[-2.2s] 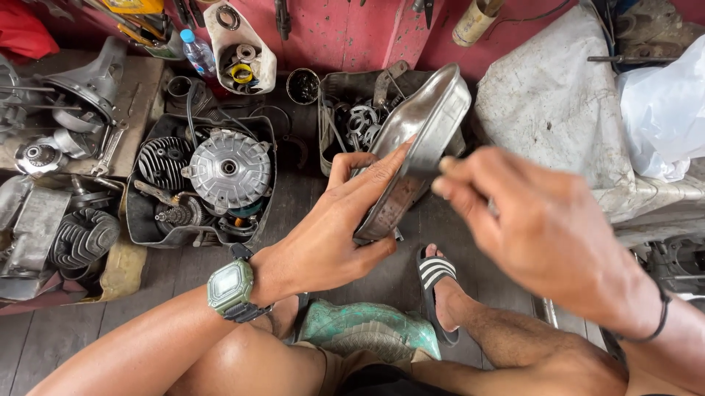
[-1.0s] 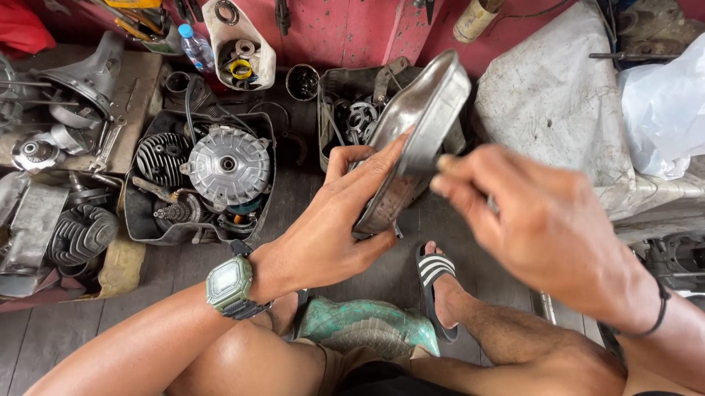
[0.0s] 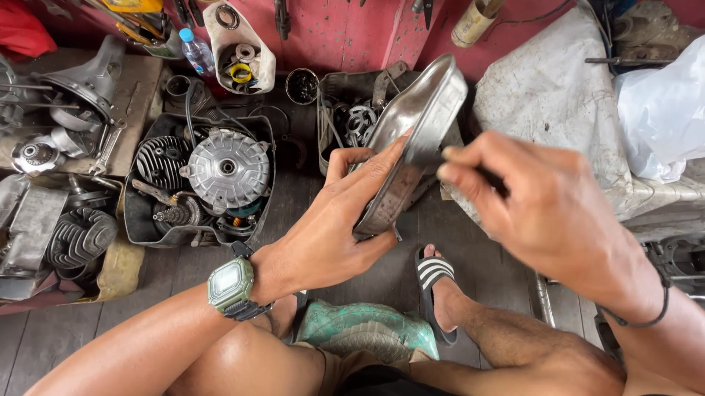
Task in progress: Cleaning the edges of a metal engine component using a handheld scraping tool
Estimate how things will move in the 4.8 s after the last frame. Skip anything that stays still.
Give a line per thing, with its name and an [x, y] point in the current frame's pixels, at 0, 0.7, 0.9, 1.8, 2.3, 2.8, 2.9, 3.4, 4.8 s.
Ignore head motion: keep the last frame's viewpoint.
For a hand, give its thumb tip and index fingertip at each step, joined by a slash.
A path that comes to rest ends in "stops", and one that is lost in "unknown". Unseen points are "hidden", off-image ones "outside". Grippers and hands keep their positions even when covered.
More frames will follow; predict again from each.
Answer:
black-handled wire brush: [434, 161] [430, 169] [415, 198] [403, 213] [413, 196] [400, 214] [427, 168] [393, 227] [425, 160]
right hand: [444, 189]/[457, 177] [440, 207]/[451, 193] [430, 216]/[447, 203] [423, 233]/[437, 217] [422, 219]/[445, 210] [419, 237]/[425, 218] [434, 204]/[450, 192] [411, 245]/[419, 220] [430, 199]/[447, 186]

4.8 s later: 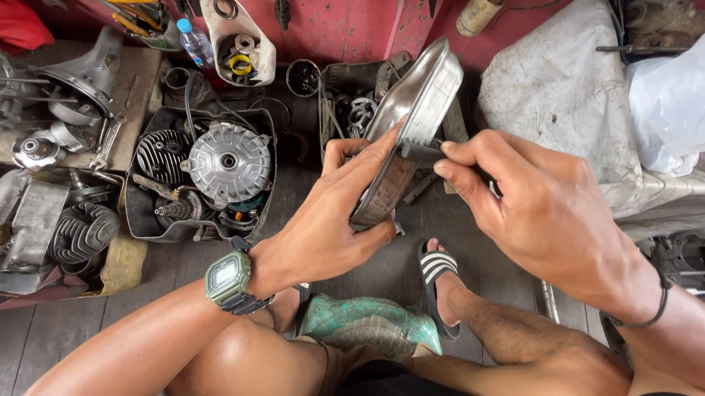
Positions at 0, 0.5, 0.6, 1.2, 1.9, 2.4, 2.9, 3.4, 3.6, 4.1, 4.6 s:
shiny metal engine cover: [412, 119] [414, 119] [411, 115] [414, 116] [422, 128] [420, 129] [425, 132] [427, 140] stops
black-handled wire brush: [430, 154] [396, 216] [421, 169] [437, 158] [443, 167] [440, 166] [415, 206] [447, 168] [426, 204] [431, 198] [443, 175]
left hand: [382, 224]/[405, 127] [384, 223]/[407, 131] [381, 222]/[403, 126] [383, 224]/[405, 126] [385, 232]/[424, 142] [385, 227]/[419, 140] [389, 233]/[425, 145] [387, 239]/[427, 153] [393, 240]/[431, 157] [390, 239]/[430, 157] [389, 236]/[431, 157]
right hand: [434, 194]/[452, 181] [414, 231]/[440, 224] [432, 200]/[453, 194] [445, 184]/[464, 176] [454, 177]/[458, 164] [452, 159]/[459, 155] [446, 197]/[435, 186] [451, 184]/[463, 164] [441, 205]/[454, 188] [444, 209]/[465, 183] [451, 190]/[481, 170]

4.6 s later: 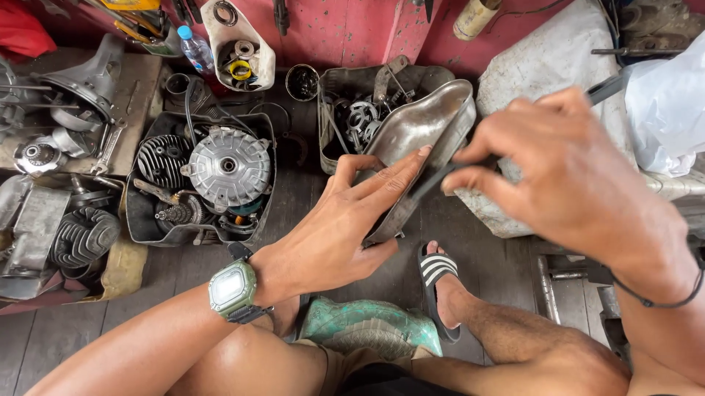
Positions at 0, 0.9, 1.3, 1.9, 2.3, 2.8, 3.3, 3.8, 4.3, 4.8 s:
black-handled wire brush: [437, 177] [427, 195] [438, 176] [439, 174] [423, 196] [429, 183] [414, 208] [438, 173] [409, 213] [426, 184]
right hand: [445, 192]/[475, 173] [437, 202]/[464, 182] [442, 197]/[468, 178] [445, 194]/[471, 172] [434, 205]/[455, 186] [438, 191]/[469, 174] [429, 203]/[457, 187] [444, 192]/[469, 172] [423, 217]/[441, 195] [432, 198]/[455, 182]

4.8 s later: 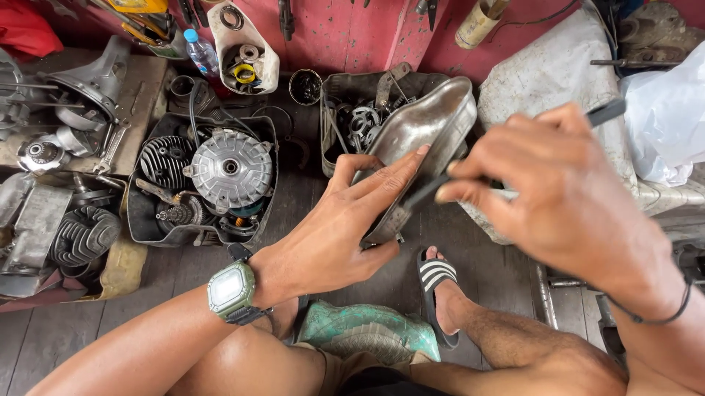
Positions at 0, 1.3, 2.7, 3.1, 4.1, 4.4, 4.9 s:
black-handled wire brush: [430, 188] [414, 215] [435, 178] [414, 213] [413, 216] [412, 213] [419, 204]
right hand: [435, 201]/[457, 186] [427, 214]/[452, 199] [442, 195]/[464, 182] [425, 223]/[440, 205] [428, 218]/[445, 200] [426, 215]/[447, 196] [426, 209]/[452, 194]

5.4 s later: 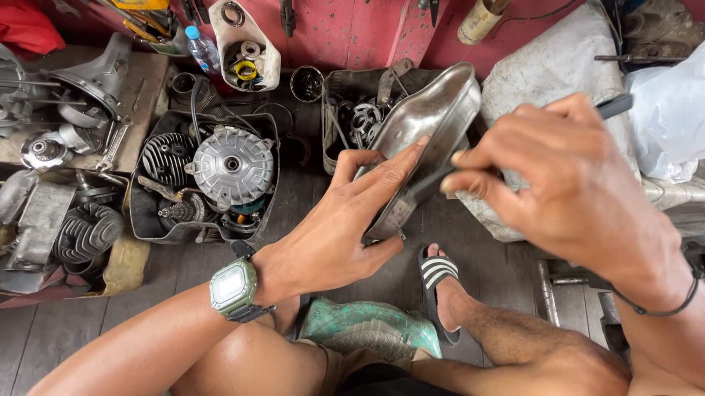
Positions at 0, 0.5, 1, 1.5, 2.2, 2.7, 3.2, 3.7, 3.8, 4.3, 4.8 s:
black-handled wire brush: [434, 178] [411, 221] [422, 201] [435, 177] [418, 207] [444, 164] [419, 204] [425, 194] [417, 201] [428, 186] [422, 188]
left hand: [393, 237]/[426, 151] [392, 241]/[426, 155] [391, 241]/[425, 154] [390, 236]/[424, 151] [393, 239]/[424, 152] [388, 233]/[420, 145] [390, 235]/[425, 148] [389, 232]/[420, 146] [387, 232]/[418, 142] [385, 232]/[419, 143] [388, 231]/[414, 140]
right hand: [443, 188]/[468, 176] [426, 221]/[446, 202] [429, 209]/[451, 196] [440, 192]/[464, 179] [428, 206]/[454, 195] [446, 180]/[471, 166] [433, 202]/[458, 193] [433, 198]/[464, 187] stops

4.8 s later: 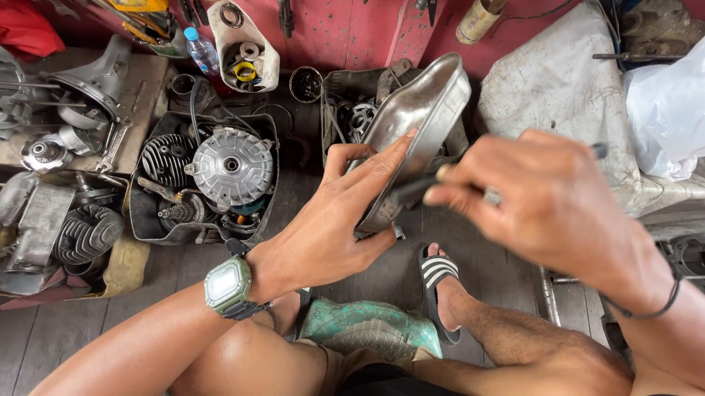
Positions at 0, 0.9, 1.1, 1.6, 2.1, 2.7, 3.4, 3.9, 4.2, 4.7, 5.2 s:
shiny metal engine cover: [416, 131] [412, 126] [410, 127] [410, 125] [410, 127] [410, 125] [412, 125] [389, 123] [359, 123] [366, 121] [408, 124]
black-handled wire brush: [420, 187] [396, 214] [412, 186] [401, 193] [398, 198] [405, 187] [387, 222] [387, 191] [364, 188] [357, 209] [384, 209]
left hand: [386, 230]/[411, 139] [380, 228]/[406, 136] [378, 229]/[403, 133] [380, 226]/[401, 132] [380, 226]/[404, 135] [379, 226]/[402, 131] [391, 228]/[405, 135] [368, 230]/[385, 135] [347, 230]/[353, 130] [354, 228]/[359, 129] [385, 221]/[399, 135]
right hand: [428, 201]/[460, 188] [413, 223]/[439, 207] [420, 207]/[452, 194] [414, 208]/[439, 190] [409, 213]/[440, 199] [414, 210]/[440, 195] [402, 228]/[431, 214] [394, 218]/[416, 195] [372, 219]/[393, 192] [374, 223]/[398, 200] [399, 218]/[425, 201]

